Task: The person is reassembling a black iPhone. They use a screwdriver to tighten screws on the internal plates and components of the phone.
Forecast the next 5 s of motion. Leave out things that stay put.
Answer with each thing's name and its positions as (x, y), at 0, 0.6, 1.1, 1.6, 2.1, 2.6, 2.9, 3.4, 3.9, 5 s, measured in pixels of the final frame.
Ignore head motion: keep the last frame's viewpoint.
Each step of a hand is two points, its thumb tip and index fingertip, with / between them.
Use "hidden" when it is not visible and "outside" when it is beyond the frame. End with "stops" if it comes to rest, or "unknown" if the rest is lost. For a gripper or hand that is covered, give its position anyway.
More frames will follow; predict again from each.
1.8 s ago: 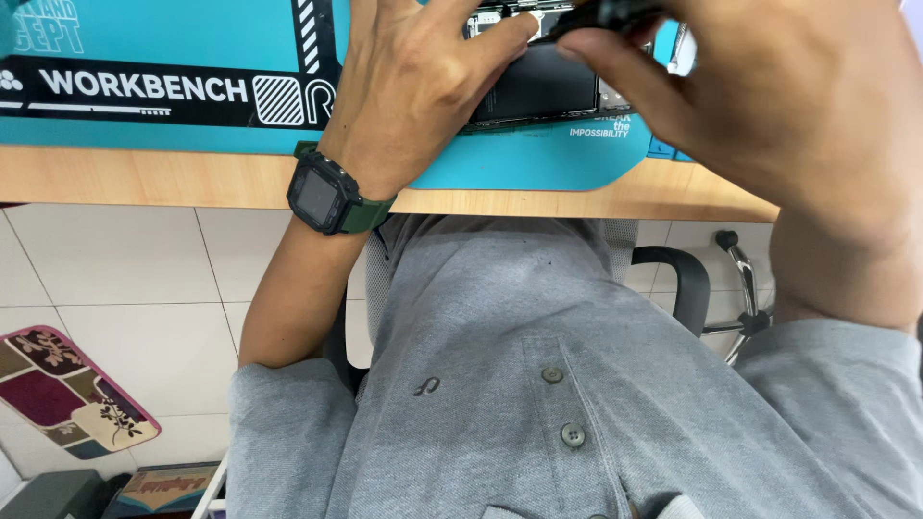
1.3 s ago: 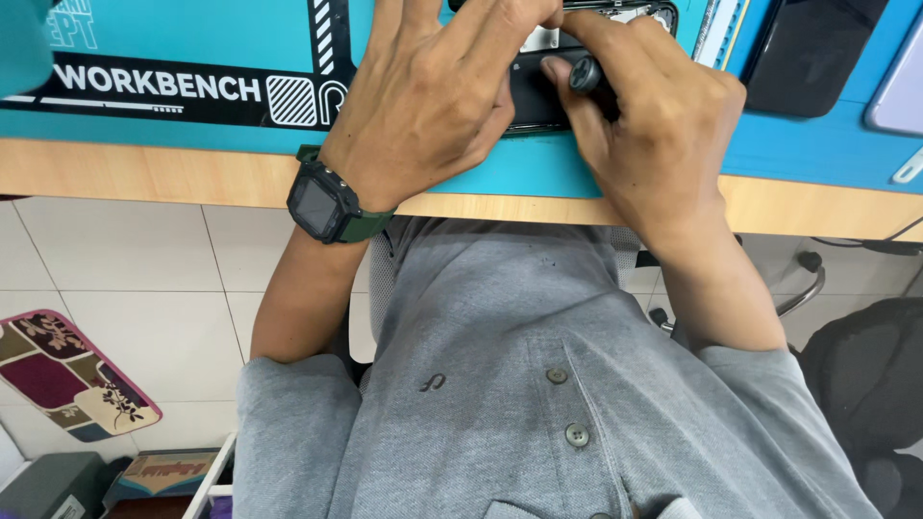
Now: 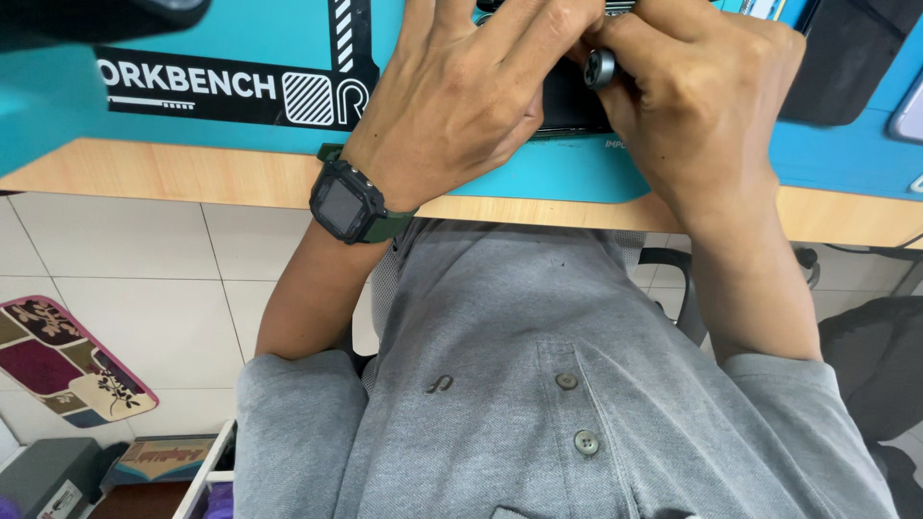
dark gray precision screwdriver: (609, 71) (591, 76) (596, 71) (585, 60) (580, 54) (577, 61) (583, 60) (608, 101) (601, 108) (623, 86)
left hand: (504, 56)/outside (510, 52)/outside (512, 50)/(582, 8) (515, 59)/(576, 6) (515, 62)/(565, 10) (521, 70)/(559, 19) (521, 70)/(551, 25) (512, 62)/(562, 13) (514, 65)/(566, 14) (505, 66)/(559, 16)
right hand: (626, 32)/(606, 60) (598, 32)/(634, 84) (577, 15)/(603, 63) (608, 49)/(625, 55) (602, 36)/(611, 42) (599, 59)/(628, 60) (601, 42)/(638, 77) (578, 64)/(576, 40) (613, 62)/(562, 43) (590, 38)/(573, 27)

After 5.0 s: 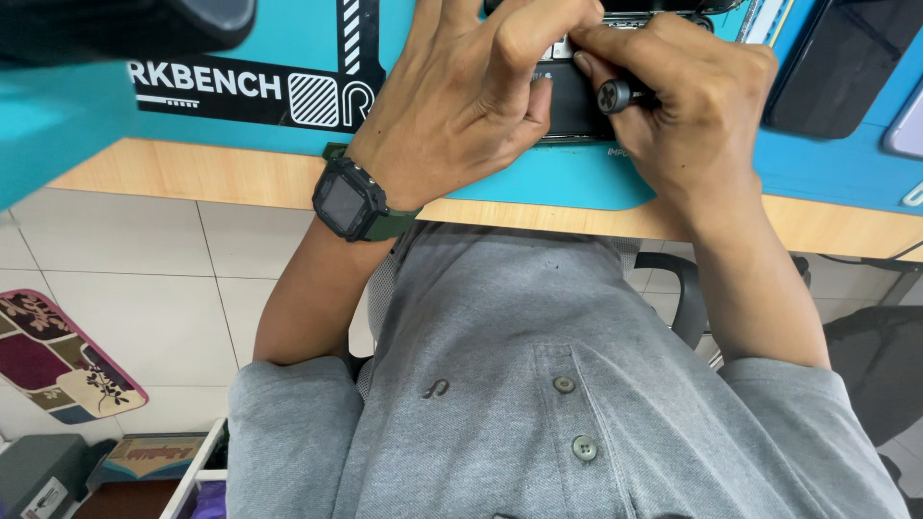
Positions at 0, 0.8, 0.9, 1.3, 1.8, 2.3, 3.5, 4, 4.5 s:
black iPhone under repair: (567, 78) (567, 80) (568, 80) (563, 83) (564, 85) (562, 81) (563, 80) (573, 79) (623, 63)
dark gray precision screwdriver: (627, 95) (629, 97) (630, 95) (610, 86) (608, 77) (608, 74) (624, 73) (635, 94) outside
left hand: (511, 72)/(568, 25) (513, 70)/(572, 28) (511, 72)/(574, 29) (519, 65)/(569, 32) (524, 70)/(564, 19) (527, 69)/(559, 19) (525, 73)/(562, 20) (515, 55)/(575, 34) (540, 32)/(629, 28)
right hand: (596, 47)/(579, 36) (603, 46)/(580, 42) (603, 43)/(585, 38) (614, 77)/(581, 60) (609, 73)/(578, 52) (614, 76)/(570, 49) (584, 48)/(578, 50) (602, 56)/(607, 61) outside

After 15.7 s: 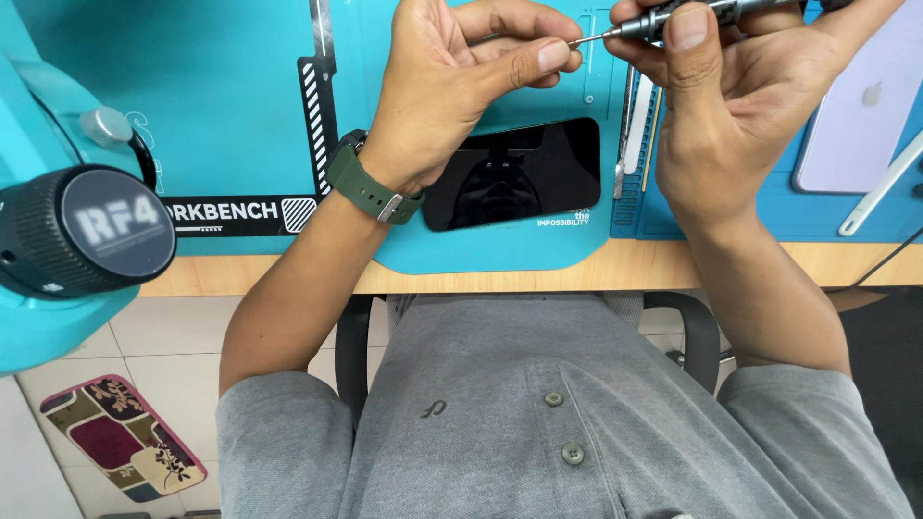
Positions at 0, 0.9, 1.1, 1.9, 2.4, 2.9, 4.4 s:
dark gray precision screwdriver: (707, 14) (693, 20) (694, 21) (698, 25) (692, 27) stops
left hand: (569, 59)/(568, 47) (574, 62)/(561, 44) (573, 57)/(565, 44) (569, 49)/(572, 41) (570, 52)/(568, 42) (568, 52)/(555, 41) (560, 43)/(554, 14)
right hand: (687, 12)/outside (698, 19)/(802, 11) (700, 16)/(801, 14) (705, 22)/(802, 27) (709, 22)/(803, 33) (709, 18)/(802, 35) (717, 14)/(802, 47)

